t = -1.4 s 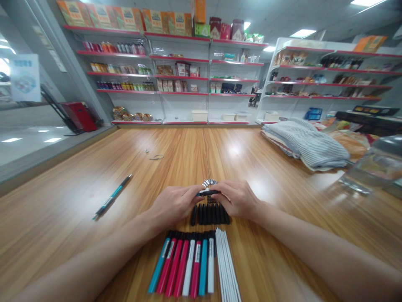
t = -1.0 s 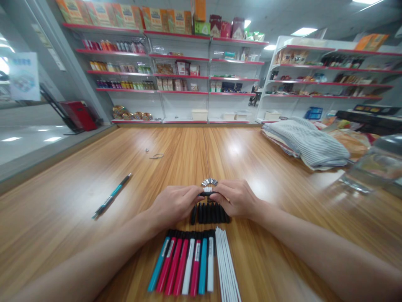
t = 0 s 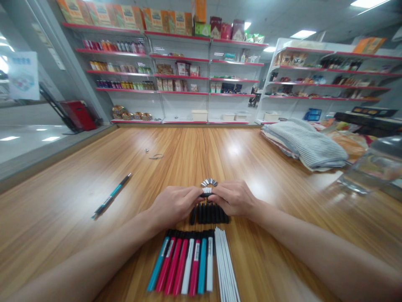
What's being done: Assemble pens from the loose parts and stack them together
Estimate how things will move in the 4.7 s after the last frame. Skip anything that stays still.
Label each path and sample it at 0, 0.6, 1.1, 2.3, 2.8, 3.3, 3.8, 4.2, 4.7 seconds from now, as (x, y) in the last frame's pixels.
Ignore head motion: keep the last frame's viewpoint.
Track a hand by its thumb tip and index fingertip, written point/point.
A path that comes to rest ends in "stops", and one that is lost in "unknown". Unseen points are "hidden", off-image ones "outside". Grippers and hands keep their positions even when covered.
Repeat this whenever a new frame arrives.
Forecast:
teal pen: (202, 195) (199, 196) (198, 197) (200, 198) (200, 197) (202, 198) (203, 198) (201, 191) (194, 186)
black pen grip: (209, 195) (206, 195) (205, 196) (206, 197) (204, 197) (205, 197) (205, 197) (205, 190) (199, 186)
left hand: (199, 201)/(198, 198) (200, 201)/(200, 195) (199, 201)/(197, 196) (199, 202)/(199, 198) (200, 202)/(198, 197) (200, 202)/(201, 198) (201, 202)/(201, 199) (197, 198)/(195, 195) (195, 192)/(190, 193)
right hand: (211, 198)/(218, 198) (211, 195)/(219, 199) (210, 199)/(213, 198) (209, 200)/(216, 201) (210, 199)/(215, 199) (209, 201)/(216, 200) (211, 198)/(220, 203) (213, 192)/(218, 196) (220, 184)/(219, 184)

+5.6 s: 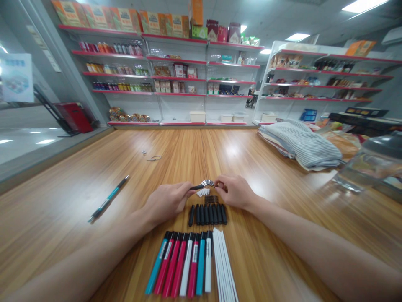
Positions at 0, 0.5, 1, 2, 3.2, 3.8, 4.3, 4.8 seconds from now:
teal pen: (193, 188) (193, 189) (193, 189) (200, 193) (200, 192) (202, 193) (201, 192) (202, 197)
black pen grip: (197, 187) (197, 188) (197, 188) (203, 193) (203, 192) (204, 193) (204, 192) (205, 197)
silver pen tip: (214, 185) hidden hidden (209, 192) (208, 191) (209, 193) (209, 192) hidden
left hand: (192, 194)/(189, 194) (193, 194)/(189, 194) (193, 195)/(189, 195) (197, 199)/(193, 198) (197, 199)/(195, 197) (197, 199)/(196, 195) (198, 198)/(199, 196) (199, 201)/(200, 199)
right hand: (220, 188)/(217, 187) (220, 188)/(221, 189) (221, 188)/(223, 188) (212, 192)/(209, 193) (210, 197)/(204, 185) (215, 199)/(201, 186) (214, 197)/(203, 185) (215, 202)/(202, 188)

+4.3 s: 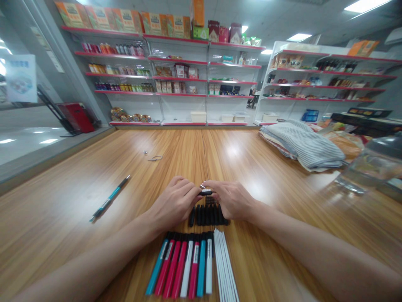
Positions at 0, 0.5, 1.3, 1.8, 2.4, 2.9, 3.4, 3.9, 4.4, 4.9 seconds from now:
right hand: (215, 198)/(204, 186) (216, 202)/(203, 189) (215, 204)/(200, 190) stops

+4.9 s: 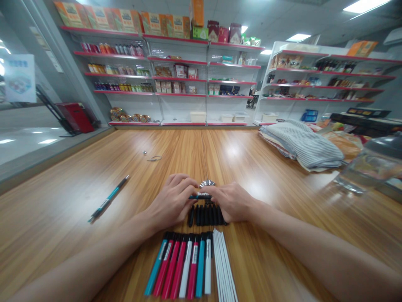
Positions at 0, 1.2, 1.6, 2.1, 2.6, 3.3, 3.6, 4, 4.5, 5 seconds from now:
teal pen: (195, 197) (199, 195) (199, 194) (201, 196) (200, 179) (201, 181) (196, 183) (197, 186) stops
black pen grip: (204, 197) (204, 195) (202, 194) (204, 195) (213, 179) (216, 180) (212, 184) (212, 187) (211, 188) (214, 186)
left hand: (194, 198)/(197, 197) (196, 198)/(200, 197) (195, 198)/(195, 199) (197, 201)/(197, 203) (179, 175)/(178, 188) (183, 180)/(183, 187) (179, 175)/(180, 190) (184, 180)/(179, 192) (184, 183)/(173, 193) (186, 183)/(180, 196)
right hand: (217, 205)/(203, 192) (214, 204)/(203, 191) (210, 198)/(207, 188) (210, 197)/(218, 200) (221, 181)/(230, 189) (225, 179)/(233, 190) (221, 185)/(230, 194) (221, 187)/(231, 197) (219, 190)/(230, 198) (222, 186)/(233, 196)

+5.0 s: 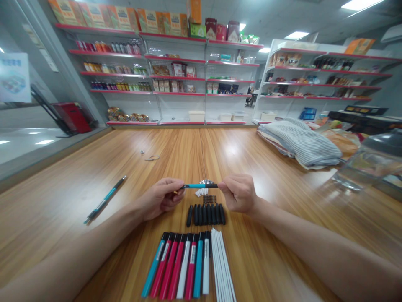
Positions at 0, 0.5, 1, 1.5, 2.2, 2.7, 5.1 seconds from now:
teal pen: (197, 186) (194, 180) (193, 195) (192, 207) (183, 206) (155, 184) (100, 200)
black pen grip: (212, 185) (208, 183) (198, 208) (193, 222) (182, 221) (146, 196) (89, 212)
silver pen tip: hidden hidden (202, 218) (195, 236) (181, 235) (141, 204) (83, 219)
left hand: (184, 182)/(177, 195) (183, 180)/(183, 182) (189, 182)/(185, 168) (192, 190)/(190, 181) (186, 186)/(189, 175) (171, 171)/(171, 171) (116, 186)/(105, 190)
right hand: (220, 185)/(231, 195) (216, 187)/(225, 196) (212, 203)/(220, 205) (211, 194)/(220, 201) (212, 193)/(221, 200) stops

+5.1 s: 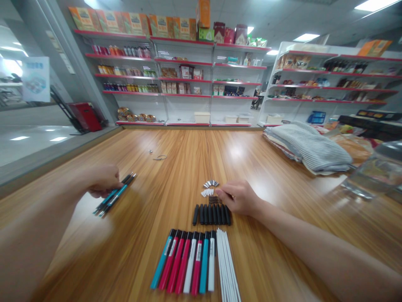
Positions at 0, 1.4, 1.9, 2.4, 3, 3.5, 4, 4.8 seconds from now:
black pen grip: (101, 206) (106, 207) (105, 207) (106, 207) (107, 207) (110, 207) (109, 207) (104, 209)
silver pen tip: (95, 212) (101, 213) (101, 213) (102, 213) (102, 213) (105, 213) (105, 213) (99, 215)

